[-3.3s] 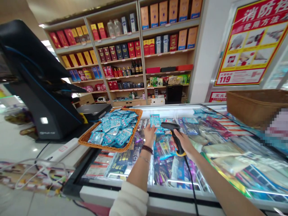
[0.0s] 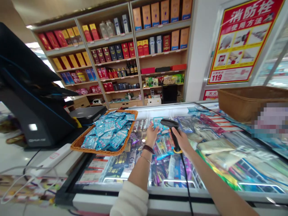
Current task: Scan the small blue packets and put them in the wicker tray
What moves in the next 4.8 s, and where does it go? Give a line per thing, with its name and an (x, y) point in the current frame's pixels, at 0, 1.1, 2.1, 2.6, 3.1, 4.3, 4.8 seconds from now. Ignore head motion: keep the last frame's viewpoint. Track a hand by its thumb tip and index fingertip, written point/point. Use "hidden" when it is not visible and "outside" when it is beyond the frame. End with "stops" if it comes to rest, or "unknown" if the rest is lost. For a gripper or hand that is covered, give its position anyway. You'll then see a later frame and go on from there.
black and yellow barcode scanner: (173, 131) (172, 132) (180, 126) (215, 127) (231, 126) (184, 128) (174, 130)
small blue packet: (158, 123) (158, 123) (124, 119) hidden hidden hidden hidden
left hand: (162, 123)/(156, 124) (162, 123)/(157, 123) (127, 127)/(127, 125) (133, 122)/(134, 119) (198, 117)/(194, 110) (161, 128)/(164, 128) (162, 130)/(158, 125)
right hand: (170, 126)/(171, 137) (170, 126)/(170, 136) (177, 121)/(179, 128) (211, 120)/(213, 129) (231, 118)/(226, 128) (185, 122)/(182, 132) (174, 124)/(171, 133)

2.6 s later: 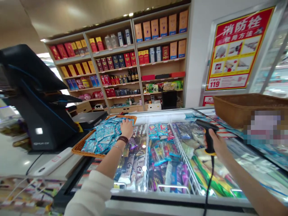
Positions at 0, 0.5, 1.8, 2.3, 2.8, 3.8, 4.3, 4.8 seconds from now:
black and yellow barcode scanner: (208, 133) (224, 132) (179, 134) (170, 135) (167, 137) (162, 141) (168, 138) (172, 135)
small blue packet: hidden hidden (158, 134) (156, 134) (154, 131) (150, 126) (129, 124) (107, 122)
left hand: (132, 127)/(133, 124) (195, 122)/(191, 116) (159, 134)/(162, 133) (159, 135)/(155, 130) unknown
right hand: (204, 126)/(207, 135) (223, 125)/(220, 134) (179, 127)/(177, 137) (170, 129)/(168, 139) (166, 131)/(166, 140) (158, 137)/(160, 144) (165, 133)/(170, 142) (169, 129)/(174, 137)

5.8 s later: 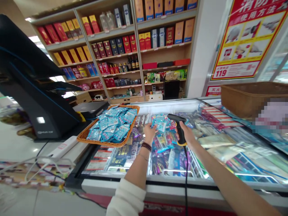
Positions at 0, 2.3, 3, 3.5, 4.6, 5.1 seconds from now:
black and yellow barcode scanner: (179, 126) (175, 123) (186, 125) (179, 126) (178, 128) (181, 125)
small blue packet: (159, 124) (115, 112) hidden hidden hidden hidden
small blue packet: hidden hidden (159, 119) hidden (161, 118) (124, 106)
left hand: (158, 123)/(155, 125) (117, 112)/(116, 105) (161, 121)/(156, 117) unknown
right hand: (177, 120)/(177, 129) (169, 120)/(177, 125) (185, 118)/(184, 128) (177, 120)/(177, 129) (176, 122)/(176, 129) unknown

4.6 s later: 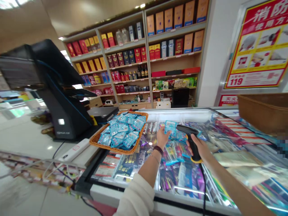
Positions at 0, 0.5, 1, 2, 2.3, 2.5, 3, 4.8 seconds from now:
black and yellow barcode scanner: (190, 139) (193, 137) (195, 135) (196, 137) (192, 140) (192, 139) (190, 141) (199, 136)
small blue packet: (170, 127) (134, 113) hidden hidden hidden hidden hidden hidden
left hand: (171, 131)/(168, 128) (137, 113)/(135, 111) (138, 114)/(136, 109) (170, 132)/(167, 127) (168, 125)/(166, 127) (167, 125)/(164, 127) (165, 126)/(161, 129) (129, 111)/(126, 109)

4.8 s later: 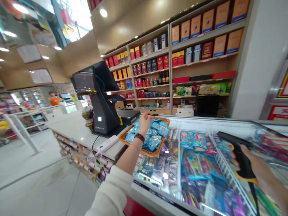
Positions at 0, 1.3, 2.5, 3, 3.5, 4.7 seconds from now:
black and yellow barcode scanner: (238, 152) (241, 157) (241, 156) (227, 148) (212, 149) outside
small blue packet: hidden hidden (208, 138) (183, 125) hidden hidden
right hand: (232, 144)/(239, 154) (235, 147)/(237, 159) (236, 148)/(237, 159) (227, 141)/(224, 151) (209, 141)/(209, 150) outside

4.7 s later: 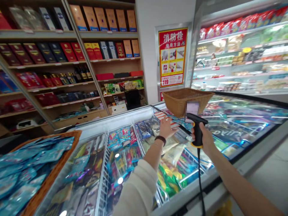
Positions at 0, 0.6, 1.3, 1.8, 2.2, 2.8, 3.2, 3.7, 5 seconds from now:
black and yellow barcode scanner: (198, 127) (197, 128) (211, 129) (225, 131) (233, 131) (226, 135) (199, 136) hidden hidden
small blue packet: hidden hidden hidden (208, 132) (211, 134) (203, 129) (161, 126) (123, 137) (107, 139)
left hand: (178, 130)/(172, 117) (181, 120)/(180, 120) (172, 130)/(171, 126) (204, 136)/(201, 133) (209, 137)/(204, 135) (200, 132)/(195, 128) (162, 129)/(158, 126) (124, 141)/(122, 144) (106, 140)/(106, 142)
right hand: (199, 120)/(193, 125) (197, 122)/(193, 129) (216, 123)/(206, 128) (231, 126)/(219, 130) (239, 125)/(225, 128) (230, 128)/(221, 134) (200, 127)/(195, 135) unknown

